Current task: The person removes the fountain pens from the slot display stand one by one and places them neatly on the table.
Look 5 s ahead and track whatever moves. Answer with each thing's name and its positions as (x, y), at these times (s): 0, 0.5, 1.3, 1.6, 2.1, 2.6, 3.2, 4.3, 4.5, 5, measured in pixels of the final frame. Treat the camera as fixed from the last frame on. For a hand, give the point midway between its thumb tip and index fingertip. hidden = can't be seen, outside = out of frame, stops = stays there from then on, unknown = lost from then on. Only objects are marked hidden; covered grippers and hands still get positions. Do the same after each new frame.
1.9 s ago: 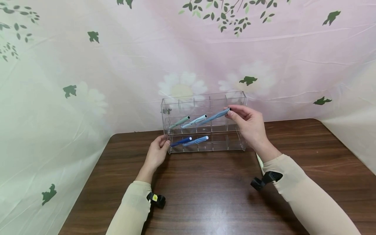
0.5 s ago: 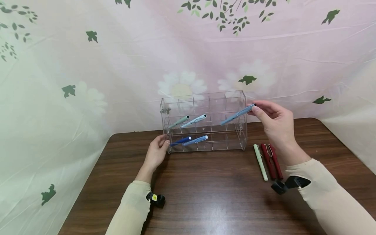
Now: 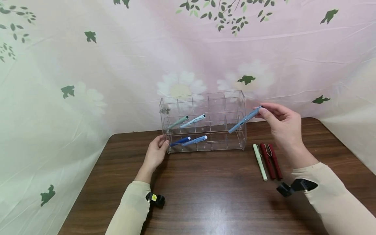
grey-blue fountain pen: (245, 120) (252, 125) (268, 135) (273, 140) (279, 147) (280, 154) (283, 160) stops
right hand: (264, 107) (268, 108) (275, 114) (278, 118) (282, 125) (282, 131) (283, 138) (282, 144) (283, 144) (282, 140)

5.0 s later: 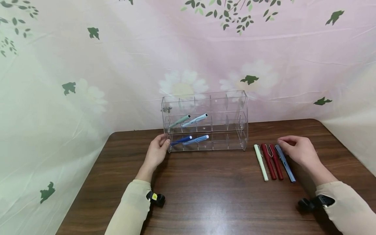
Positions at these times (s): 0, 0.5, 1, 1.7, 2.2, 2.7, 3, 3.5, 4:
right hand: (284, 141) (279, 137) (273, 134) (257, 133) (246, 132) (236, 133) (231, 134) (223, 134) (216, 134)

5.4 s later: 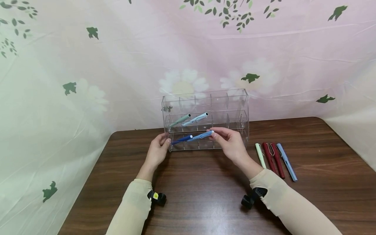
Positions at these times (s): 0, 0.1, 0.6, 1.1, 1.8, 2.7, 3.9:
sky-blue fountain pen with white cap tip: (200, 136) (202, 136) (208, 132) (217, 130) (229, 131) (250, 136) (289, 145)
right hand: (214, 132) (215, 132) (225, 127) (234, 123) (247, 121) (268, 120) (298, 123)

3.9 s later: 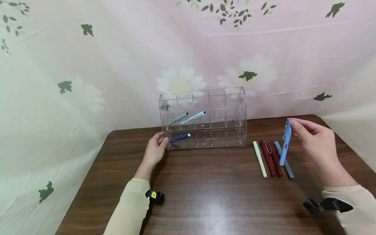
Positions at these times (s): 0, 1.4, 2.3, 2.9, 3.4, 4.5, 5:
right hand: (295, 121) (293, 139) (295, 138) (288, 127) (276, 124) (244, 122) (233, 122)

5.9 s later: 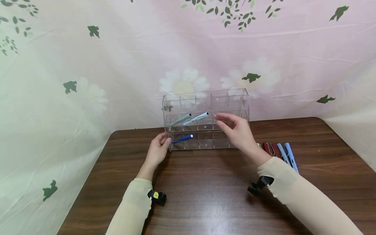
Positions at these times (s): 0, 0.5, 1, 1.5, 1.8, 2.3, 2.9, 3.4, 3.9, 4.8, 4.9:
pale blue fountain pen with black cap tip: (196, 119) (196, 119) (196, 119) (197, 118) (199, 117) (205, 114) (212, 113) (224, 115) (239, 120) (274, 135) (277, 137)
right hand: (219, 119) (212, 115) (209, 113) (210, 113) (213, 111) (220, 107) (229, 106) (241, 107) (256, 110) (287, 117) (290, 118)

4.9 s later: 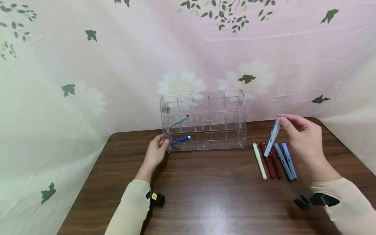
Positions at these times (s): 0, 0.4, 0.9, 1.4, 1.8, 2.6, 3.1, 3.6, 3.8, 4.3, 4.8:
pale blue fountain pen with black cap tip: (273, 136) (285, 144) (296, 152) (299, 159) (299, 161) (296, 158) stops
right hand: (285, 118) (294, 122) (302, 129) (303, 138) (302, 142) (304, 138) (291, 130) (269, 127) (260, 128) (241, 128) (227, 130)

